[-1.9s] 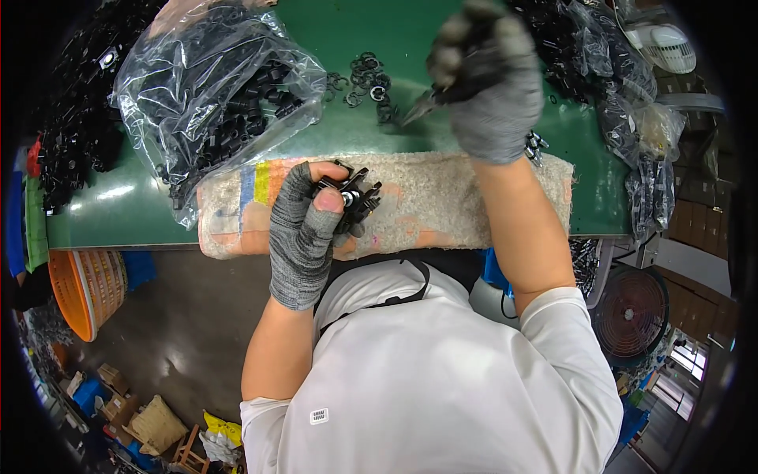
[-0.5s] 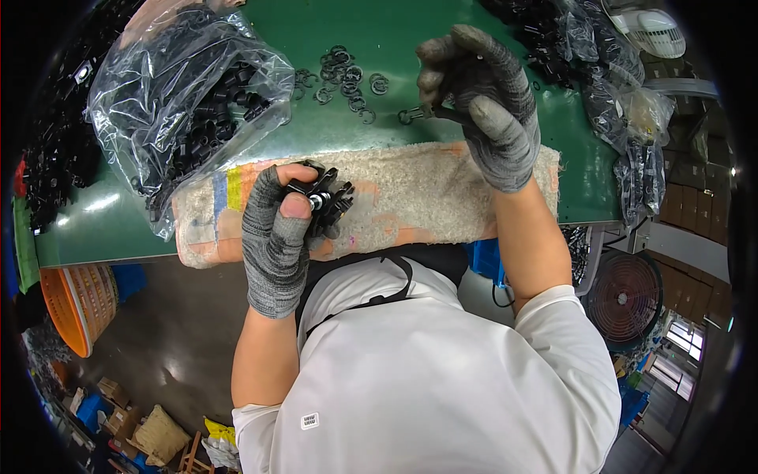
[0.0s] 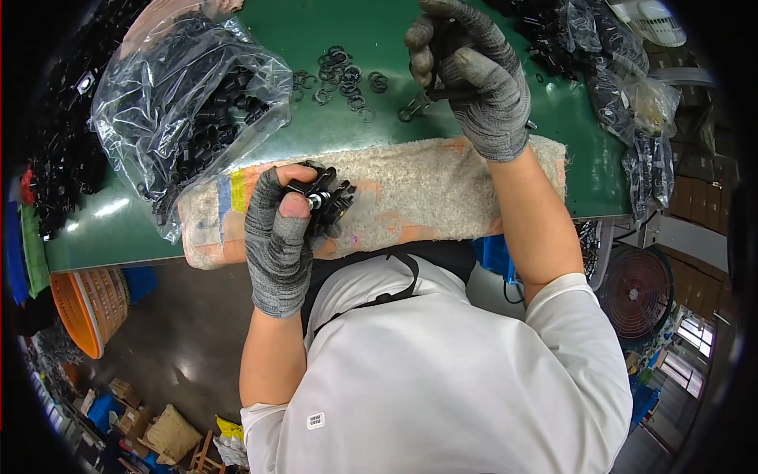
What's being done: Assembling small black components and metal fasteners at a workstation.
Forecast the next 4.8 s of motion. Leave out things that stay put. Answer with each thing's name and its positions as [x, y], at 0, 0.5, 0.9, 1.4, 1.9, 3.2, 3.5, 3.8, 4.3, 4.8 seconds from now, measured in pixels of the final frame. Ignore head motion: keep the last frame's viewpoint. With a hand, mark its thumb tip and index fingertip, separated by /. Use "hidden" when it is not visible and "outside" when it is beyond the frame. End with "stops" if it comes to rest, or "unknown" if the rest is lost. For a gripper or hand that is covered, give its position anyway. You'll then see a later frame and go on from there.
black-handled pliers: [443, 95] [481, 149] [428, 203] [401, 241] [340, 255] hidden [328, 224] [337, 242] [310, 204] [281, 227]
black pronged housing: [326, 199] [349, 190] [350, 201] [353, 199] [344, 194] [267, 241] [276, 229] [283, 220] [301, 216] [313, 209]
black retaining ring: [405, 115] [405, 176] [348, 244] hidden hidden hidden hidden hidden hidden hidden
left hand: [299, 194]/[312, 177] [349, 213]/[339, 162] [357, 219]/[353, 167] [360, 218]/[359, 170] [356, 205]/[353, 167] [279, 259]/[260, 210] [283, 245]/[272, 198] [278, 228]/[283, 195] [291, 202]/[302, 188] [311, 200]/[314, 185]
right hand: [465, 52]/[433, 2] [634, 97]/outside [606, 79]/outside [566, 140]/[442, 1] [462, 192]/[384, 32] [200, 124]/[213, 101] [289, 233]/[285, 209] [300, 231]/[293, 205] [298, 251]/[279, 132] [199, 114]/[249, 28]

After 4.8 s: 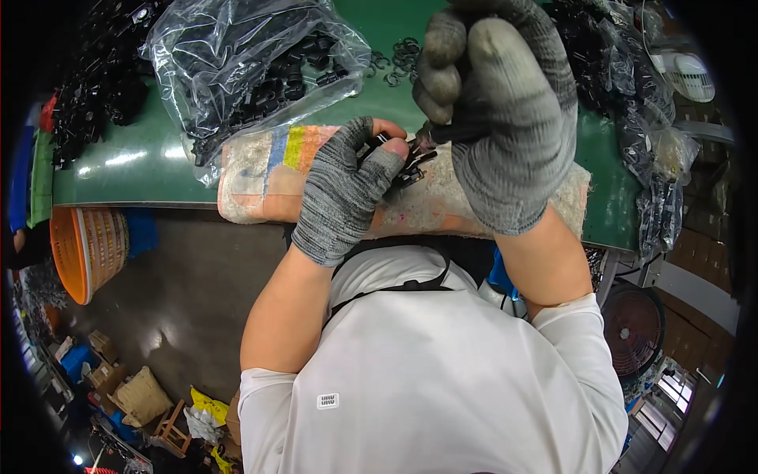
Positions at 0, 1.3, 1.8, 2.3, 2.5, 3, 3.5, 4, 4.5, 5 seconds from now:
black-handled pliers: [448, 132] hidden [537, 126] [556, 157] [600, 179] [663, 265] hidden hidden hidden hidden
black pronged housing: [398, 161] [391, 153] [427, 157] [438, 166] [437, 167] hidden hidden hidden hidden hidden
black pronged housing: hidden hidden hidden hidden hidden hidden hidden [600, 18] [511, 108] [446, 162]
metal pin with spring: hidden hidden hidden hidden hidden hidden hidden hidden [595, 69] [551, 94]
left hand: [404, 151]/[400, 142] [411, 183]/[410, 136] [445, 158]/[434, 138] [451, 169]/[444, 145] [447, 169]/[440, 145] unknown
right hand: [477, 20]/outside [538, 129]/[489, 60] [643, 51]/outside [598, 77]/[554, 18] [655, 147]/[616, 33] [704, 237]/[698, 143] [631, 56]/[638, 46] [604, 21]/[601, 21] [576, 102]/[554, 74] [541, 48]/[530, 39]

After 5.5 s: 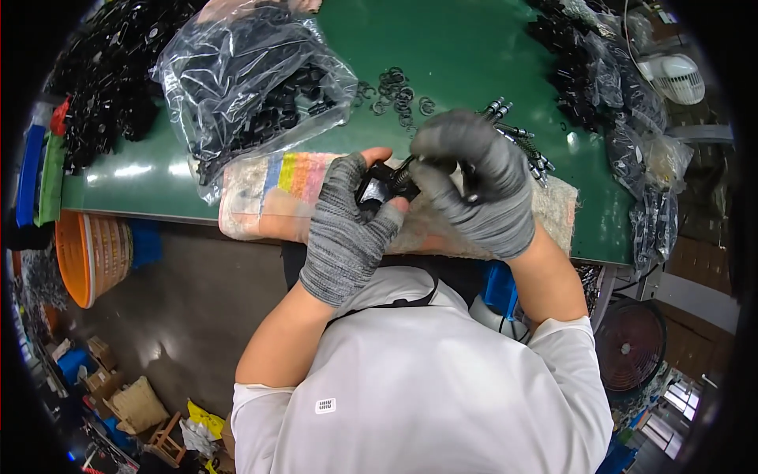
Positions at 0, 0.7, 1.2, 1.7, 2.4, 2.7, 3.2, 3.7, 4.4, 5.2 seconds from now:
black-handled pliers: [471, 184] [433, 129] [459, 124] [458, 122] [472, 146] [452, 166] [443, 174] [414, 189] [266, 101] [266, 90]
black pronged housing: [386, 186] [360, 191] [364, 186] [364, 176] [389, 183] [392, 184] [394, 181] [389, 184] [312, 206] [306, 209]
black retaining ring: hidden [400, 134] [423, 135] [424, 126] [413, 170] [400, 184] hidden hidden hidden hidden
metal pin with spring: [405, 166] [361, 186] [366, 181] [364, 173] [403, 180] [409, 183] [406, 183] [404, 183] [316, 206] [309, 209]
left hand: [400, 207]/[384, 159] [359, 179]/[357, 171] [358, 173]/[359, 171] [361, 168]/[360, 161] [387, 197]/[391, 158] [393, 203]/[395, 163] [403, 196]/[402, 162] [395, 200]/[393, 165] [319, 222]/[313, 179] [311, 226]/[309, 182]
right hand: [419, 173]/[420, 150] [482, 98]/[447, 51] [496, 93]/[476, 56] [493, 96]/[494, 61] [569, 80]/[522, 24] [553, 83]/[500, 27] [523, 114]/[481, 52] [436, 185]/[417, 79] [263, 99]/[241, 99] [262, 101]/[250, 89]

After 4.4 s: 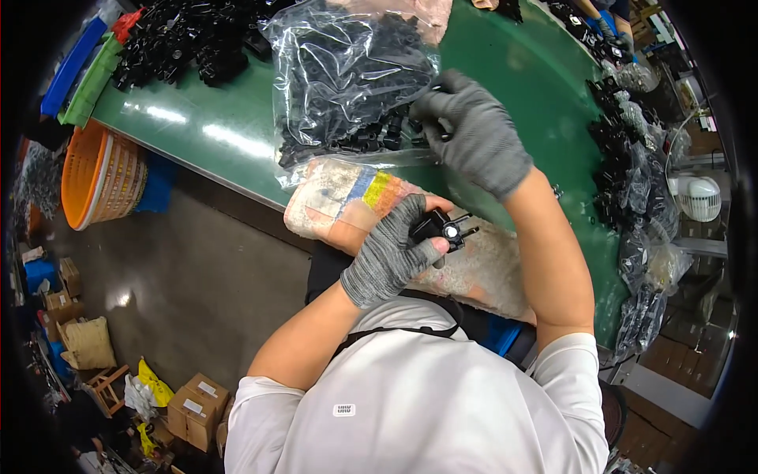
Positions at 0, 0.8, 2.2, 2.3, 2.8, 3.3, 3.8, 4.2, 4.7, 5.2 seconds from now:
black-handled pliers: [441, 124] [426, 109] [573, 228] [564, 224] [564, 244] [574, 236] [583, 230] [581, 234] [592, 259] [655, 304]
black pronged housing: [441, 229] [437, 230] [485, 225] [487, 227] [481, 227] [487, 226] [493, 224] [500, 233] [491, 231] hidden
small black plastic cap: hidden [408, 108] [495, 231] hidden hidden hidden hidden hidden [501, 235] hidden
left hand: [447, 245]/[446, 206] [443, 246]/[443, 208] [498, 221]/[490, 212] [499, 221]/[491, 211] [484, 242]/[496, 209] [478, 242]/[485, 207] [510, 229]/[502, 210] [512, 239]/[506, 219] [501, 235]/[497, 214] outside
right hand: [437, 120]/[419, 109] [417, 117]/[410, 99] [655, 203]/[627, 160] [637, 199]/[615, 157] [621, 263]/[624, 178] [566, 276]/[557, 199] [642, 206]/[630, 155] [632, 202]/[622, 157] [625, 262]/[628, 191] [678, 303]/[687, 245]

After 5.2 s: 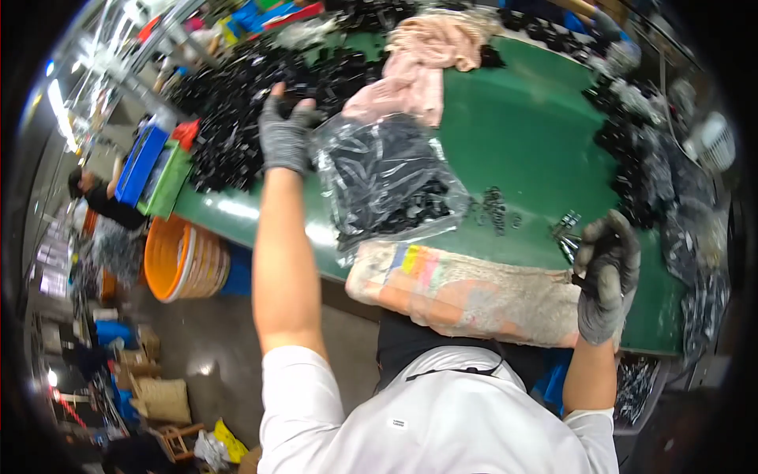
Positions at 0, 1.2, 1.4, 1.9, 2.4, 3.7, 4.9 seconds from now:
black-handled pliers: [583, 280] hidden hidden hidden hidden [468, 212] [475, 220]
black pronged housing: hidden [566, 222] [514, 267] [508, 276] [501, 272] [437, 273] [432, 269]
metal pin with spring: hidden hidden [612, 241] [596, 244] [595, 245] [436, 268] [430, 262]
left hand: [317, 104]/[296, 90] [544, 279]/[544, 221] [525, 291]/[520, 235] [493, 290]/[516, 258] [492, 288]/[505, 258] [435, 268]/[436, 264] [430, 265]/[430, 260]
right hand: [606, 268]/[612, 208] [572, 204]/[572, 185] [522, 254]/[524, 236] [595, 253]/[599, 245] [599, 252]/[602, 243] [490, 189]/[475, 163] [485, 199]/[475, 171]

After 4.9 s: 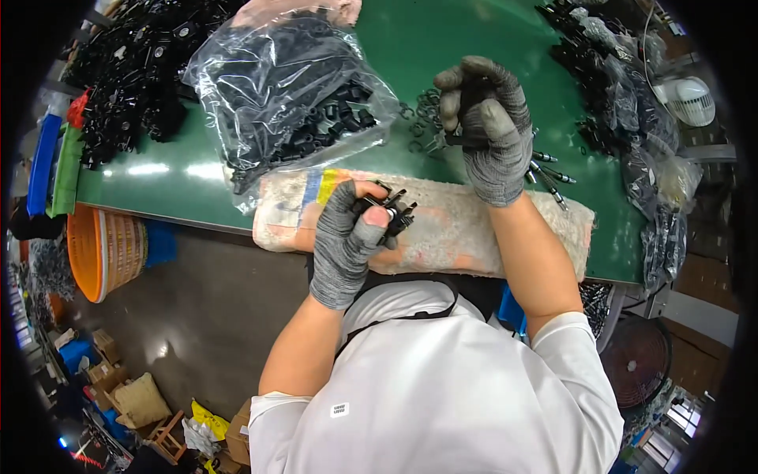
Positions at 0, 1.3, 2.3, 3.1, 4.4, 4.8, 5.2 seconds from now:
black-handled pliers: [464, 140] [452, 147] [499, 200] [450, 220] [450, 219] [458, 238] [509, 186]
black pronged housing: [387, 214] [369, 232] [426, 207] [419, 206] [391, 203] [416, 208] [426, 204]
black retaining ring: [417, 146] hidden [451, 220] hidden hidden hidden hidden
metal pin with spring: [391, 213] hidden [446, 209] hidden [388, 208] hidden hidden
small black plastic cap: hidden hidden hidden hidden [408, 189] [428, 198] [439, 206]
left hand: [384, 210]/[380, 198] [375, 229]/[372, 209] [429, 226]/[428, 183] [432, 216]/[426, 185] [394, 221]/[392, 179] [417, 200]/[418, 184] [436, 195]/[431, 186]
right hand: [487, 107]/[466, 61] [472, 105]/[478, 63] [585, 135]/[548, 72] [499, 192]/[468, 134] [432, 194]/[423, 186] [453, 214]/[439, 206] [581, 110]/[542, 63]

